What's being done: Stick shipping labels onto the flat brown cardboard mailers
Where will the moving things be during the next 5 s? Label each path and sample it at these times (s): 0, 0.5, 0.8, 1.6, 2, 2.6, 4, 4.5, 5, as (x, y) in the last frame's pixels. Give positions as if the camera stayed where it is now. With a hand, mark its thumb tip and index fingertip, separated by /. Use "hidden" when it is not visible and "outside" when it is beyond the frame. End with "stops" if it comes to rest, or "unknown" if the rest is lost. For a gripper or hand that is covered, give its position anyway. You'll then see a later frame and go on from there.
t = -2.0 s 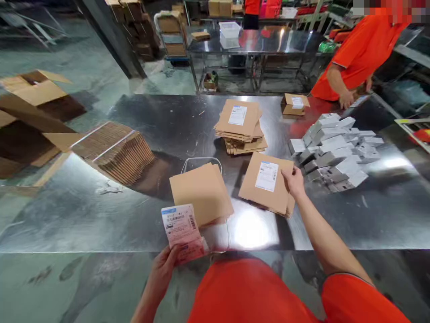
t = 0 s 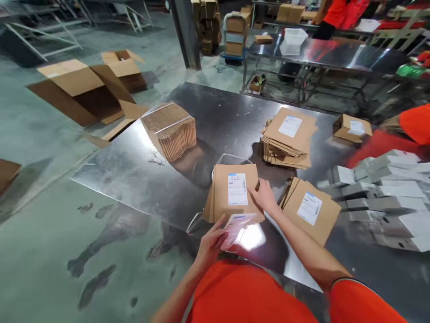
strip of white shipping labels: (236, 229) (232, 229) (250, 238) (233, 219) (238, 239) (234, 231) (240, 219) (245, 247) (233, 233)
flat brown cardboard mailer: (236, 192) (283, 201) (313, 206) (313, 206) (313, 206) (313, 206) hidden hidden hidden
flat brown cardboard mailer: hidden (235, 192) (235, 192) (235, 192) (235, 192) (237, 194) (315, 206) stops
left hand: (226, 234)/(231, 236) (233, 239)/(231, 240) (249, 252)/(246, 244) (235, 239)/(231, 236) (219, 244)/(225, 244) (224, 231)/(228, 231) (240, 232)/(236, 231) (231, 254)/(234, 253) (220, 234)/(226, 236)

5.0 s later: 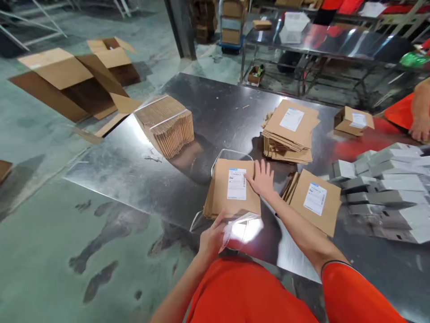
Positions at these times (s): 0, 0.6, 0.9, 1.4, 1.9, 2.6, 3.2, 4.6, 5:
strip of white shipping labels: (234, 230) (243, 235) (248, 239) (236, 239) (235, 214) (236, 227) (232, 226) (239, 240) (229, 238)
flat brown cardboard mailer: (236, 188) (294, 197) (320, 202) (320, 202) (320, 202) (320, 202) (320, 202) hidden hidden
flat brown cardboard mailer: hidden (236, 189) (236, 189) (236, 189) (236, 189) (236, 189) (265, 191) (329, 204) (329, 204)
flat brown cardboard mailer: hidden hidden hidden hidden hidden hidden (232, 187) (245, 191) (234, 189)

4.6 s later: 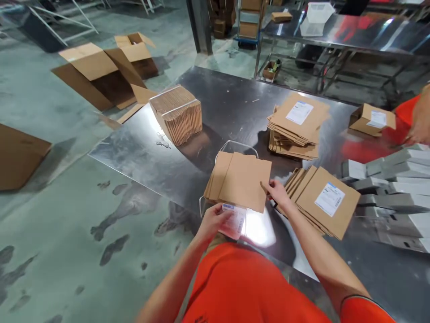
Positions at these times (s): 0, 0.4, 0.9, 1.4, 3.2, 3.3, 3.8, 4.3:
strip of white shipping labels: (232, 221) (223, 218) (231, 209) (230, 197) (244, 218) (240, 221) (235, 201) (226, 223)
flat brown cardboard mailer: (245, 181) (234, 179) (326, 198) stops
left hand: (234, 211)/(232, 212) (223, 209)/(223, 211) (228, 217)/(226, 221) (228, 210)/(227, 213) (236, 226)/(239, 221) (235, 230)/(236, 210) (233, 208)/(227, 212) (224, 235)/(227, 234)
right hand: (260, 183)/(266, 186) (246, 180)/(252, 178) (239, 182)/(239, 186) (235, 170)/(237, 160) (260, 202)/(259, 194) (248, 202)/(248, 205) (239, 176)/(240, 176) (232, 176)/(232, 161)

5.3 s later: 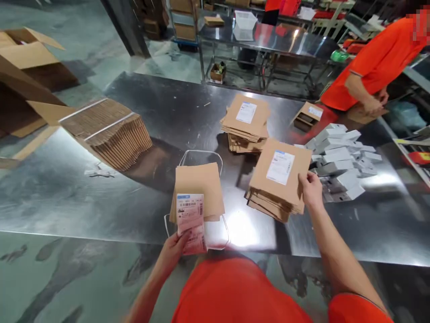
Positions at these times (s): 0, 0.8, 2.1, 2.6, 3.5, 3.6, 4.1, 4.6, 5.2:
strip of white shipping labels: (191, 223) (202, 232) (204, 224) (196, 224) (202, 221) (199, 213) (195, 229) (198, 237) (200, 232)
flat brown cardboard mailer: (281, 170) (282, 180) (282, 180) hidden hidden hidden hidden hidden hidden
flat brown cardboard mailer: (199, 189) (199, 189) (201, 191) (281, 175) (283, 178) (283, 178) (283, 178) (283, 178) hidden
flat brown cardboard mailer: hidden hidden hidden (195, 191) (195, 191) (195, 191) (195, 191) (198, 196) (284, 175)
left hand: (192, 231)/(195, 231) (198, 222)/(198, 228) (190, 232)/(196, 236) (194, 235)/(196, 235) unknown
right hand: (292, 175)/(295, 174) (200, 223)/(202, 227) (214, 187)/(220, 182) (293, 178)/(300, 175) (201, 196)/(203, 199) (197, 183)/(198, 177) (188, 189)/(188, 175) (211, 187)/(220, 177) (304, 180)/(306, 180)

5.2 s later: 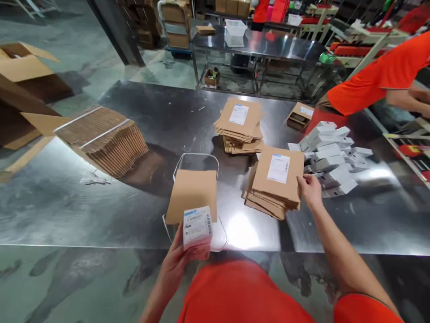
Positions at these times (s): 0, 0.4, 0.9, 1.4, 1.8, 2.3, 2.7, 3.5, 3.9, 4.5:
strip of white shipping labels: (198, 232) (213, 240) (197, 245) (190, 219) (195, 237) (198, 234) (183, 228) (213, 237) (203, 241) (195, 240)
flat brown cardboard mailer: (193, 195) (193, 195) (193, 195) (193, 195) (193, 195) (195, 200) (194, 197) (280, 176) stops
left hand: (190, 247)/(196, 236) (206, 246)/(212, 243) (194, 234)/(194, 230) (188, 239)/(187, 241) (175, 251)/(182, 248) (184, 240)/(190, 244) (183, 230)/(186, 226) (215, 245)/(213, 231) (201, 243)/(203, 232) (193, 230)/(191, 239)
right hand: (298, 177)/(300, 177) (221, 223)/(210, 207) (197, 230)/(199, 234) (194, 188)/(196, 180) (186, 192)/(188, 179) (211, 196)/(217, 189) (212, 198)/(212, 195) (216, 220)/(219, 219) (202, 225)/(205, 231) (193, 231)/(196, 234)

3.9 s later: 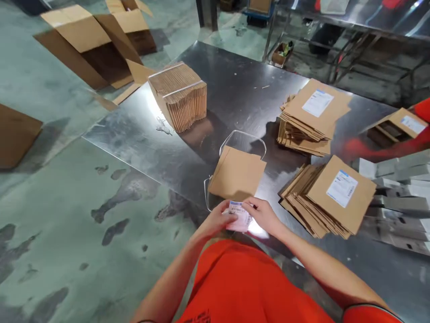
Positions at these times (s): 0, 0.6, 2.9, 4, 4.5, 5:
strip of white shipping labels: (239, 216) (231, 211) (243, 216) (226, 204) (229, 196) (240, 204)
flat brown cardboard mailer: hidden hidden (236, 173) (236, 173) (235, 175) (346, 187)
left hand: (237, 217)/(238, 208) (231, 202)/(227, 209) (243, 223)/(242, 210) (219, 219)/(220, 221) (223, 202)/(225, 207) (239, 212)/(237, 212)
right hand: (243, 202)/(243, 209) (232, 203)/(232, 207) unknown

